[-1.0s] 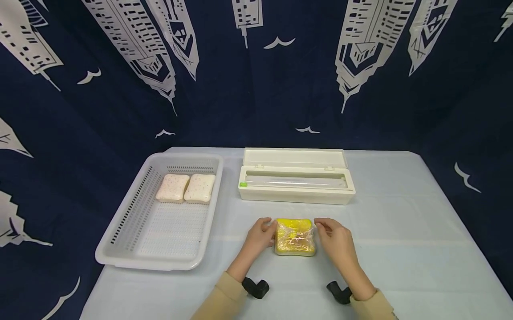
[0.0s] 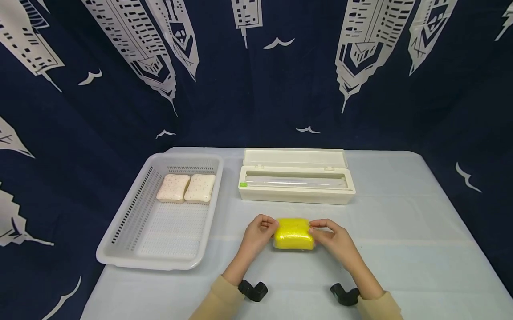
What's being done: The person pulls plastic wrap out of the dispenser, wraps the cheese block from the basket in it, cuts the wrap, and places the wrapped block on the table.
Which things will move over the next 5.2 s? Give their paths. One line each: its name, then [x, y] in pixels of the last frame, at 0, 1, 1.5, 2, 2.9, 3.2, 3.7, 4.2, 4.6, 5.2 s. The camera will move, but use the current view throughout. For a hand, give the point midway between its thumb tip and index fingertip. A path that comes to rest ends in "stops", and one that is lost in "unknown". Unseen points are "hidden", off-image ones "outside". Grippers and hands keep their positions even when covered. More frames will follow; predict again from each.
yellow block wrapped in plastic: [293, 234] [293, 242] [317, 231] [375, 217] [376, 215] [381, 216] stops
left hand: [281, 223] [268, 227] [269, 229] [272, 232] [265, 217] [258, 195] [254, 184] [256, 180] [257, 178] [256, 174]
right hand: [314, 227] [305, 241] [330, 229] [388, 214] [388, 210] [358, 200] [350, 185] [349, 180] [346, 180] [348, 176]

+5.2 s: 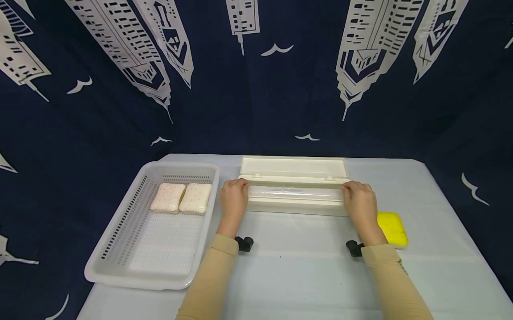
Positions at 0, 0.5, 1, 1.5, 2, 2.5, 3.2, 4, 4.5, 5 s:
clear plastic wrap sheet: [296, 188] [297, 180] [301, 165] [303, 159] [306, 155] [310, 161] [310, 211] [301, 256] [297, 253] [298, 253]
left hand: [254, 184] [252, 170] [250, 146] [246, 133] [245, 119] [242, 127] [239, 209] [246, 290] [246, 294] [244, 299]
right hand: [349, 186] [357, 170] [367, 145] [376, 135] [396, 121] [408, 132] [412, 226] [371, 297] [360, 302] [363, 304]

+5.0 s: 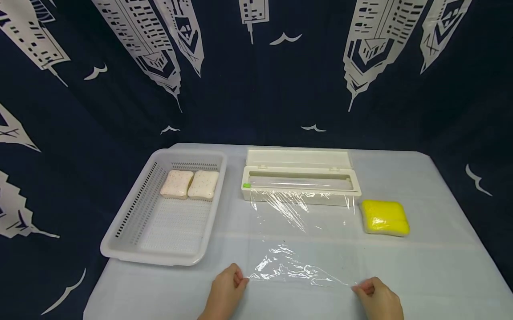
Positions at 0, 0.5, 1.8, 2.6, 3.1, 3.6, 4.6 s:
white speckled bread-like block: [204, 185] [204, 185] [203, 184] [202, 185] [191, 166] [243, 187] [302, 238]
left hand: [250, 280] [240, 259] [209, 185] [203, 185] [191, 169] [241, 191] [302, 236]

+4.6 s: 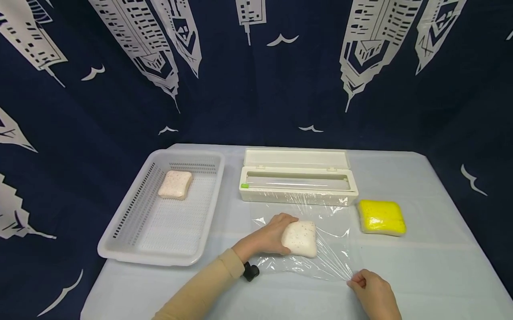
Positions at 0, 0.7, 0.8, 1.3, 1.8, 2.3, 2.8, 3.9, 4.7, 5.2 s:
clear plastic wrap sheet: [301, 238] [299, 237] [299, 237] [299, 236] [300, 236] [300, 234] [300, 229] stops
left hand: [300, 236] [269, 212] [262, 208] [257, 215] [255, 275] [254, 260] [254, 240] [256, 234] [248, 192] [250, 187]
right hand: [358, 285] [356, 283] [357, 283] [359, 281] [360, 280] [365, 271] [362, 248] [353, 245] [361, 195] [358, 191]

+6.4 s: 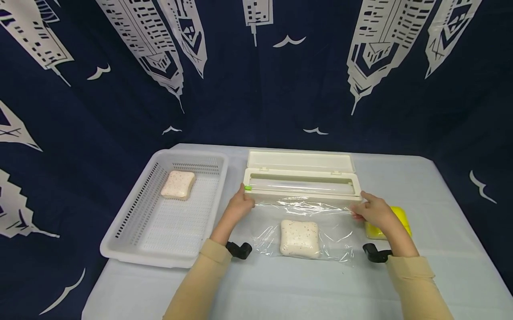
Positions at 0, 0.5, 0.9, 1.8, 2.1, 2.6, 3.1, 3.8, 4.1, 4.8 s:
white speckled bread-like block: [300, 239] [300, 239] [300, 239] [300, 237] [300, 238] [300, 247] [300, 242] [301, 220] [301, 213] [300, 210]
clear plastic wrap sheet: [302, 229] [303, 230] [302, 231] [303, 230] [303, 231] [301, 235] [302, 232] [301, 218] [301, 212] [300, 209]
left hand: [252, 192] [252, 193] [259, 211] [290, 248] [289, 249] [286, 259] [284, 251] [292, 216] [292, 208] [290, 201]
right hand: [362, 199] [363, 200] [366, 208] [324, 256] [323, 258] [325, 264] [326, 259] [324, 220] [323, 210] [322, 204]

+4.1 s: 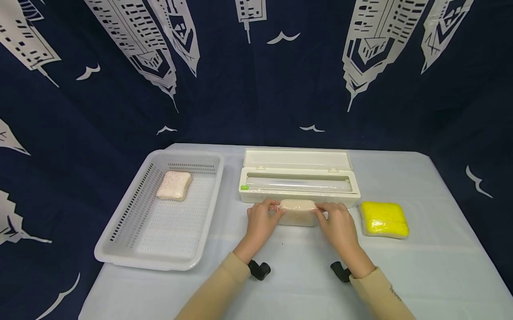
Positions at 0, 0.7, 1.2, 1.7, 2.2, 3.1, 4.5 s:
left hand: [289, 207] [286, 200] [278, 199] [275, 201] [279, 205] [254, 184] [257, 188]
right hand: [320, 209] [319, 203] [323, 204] [331, 208] [326, 209] [295, 185] [257, 190]

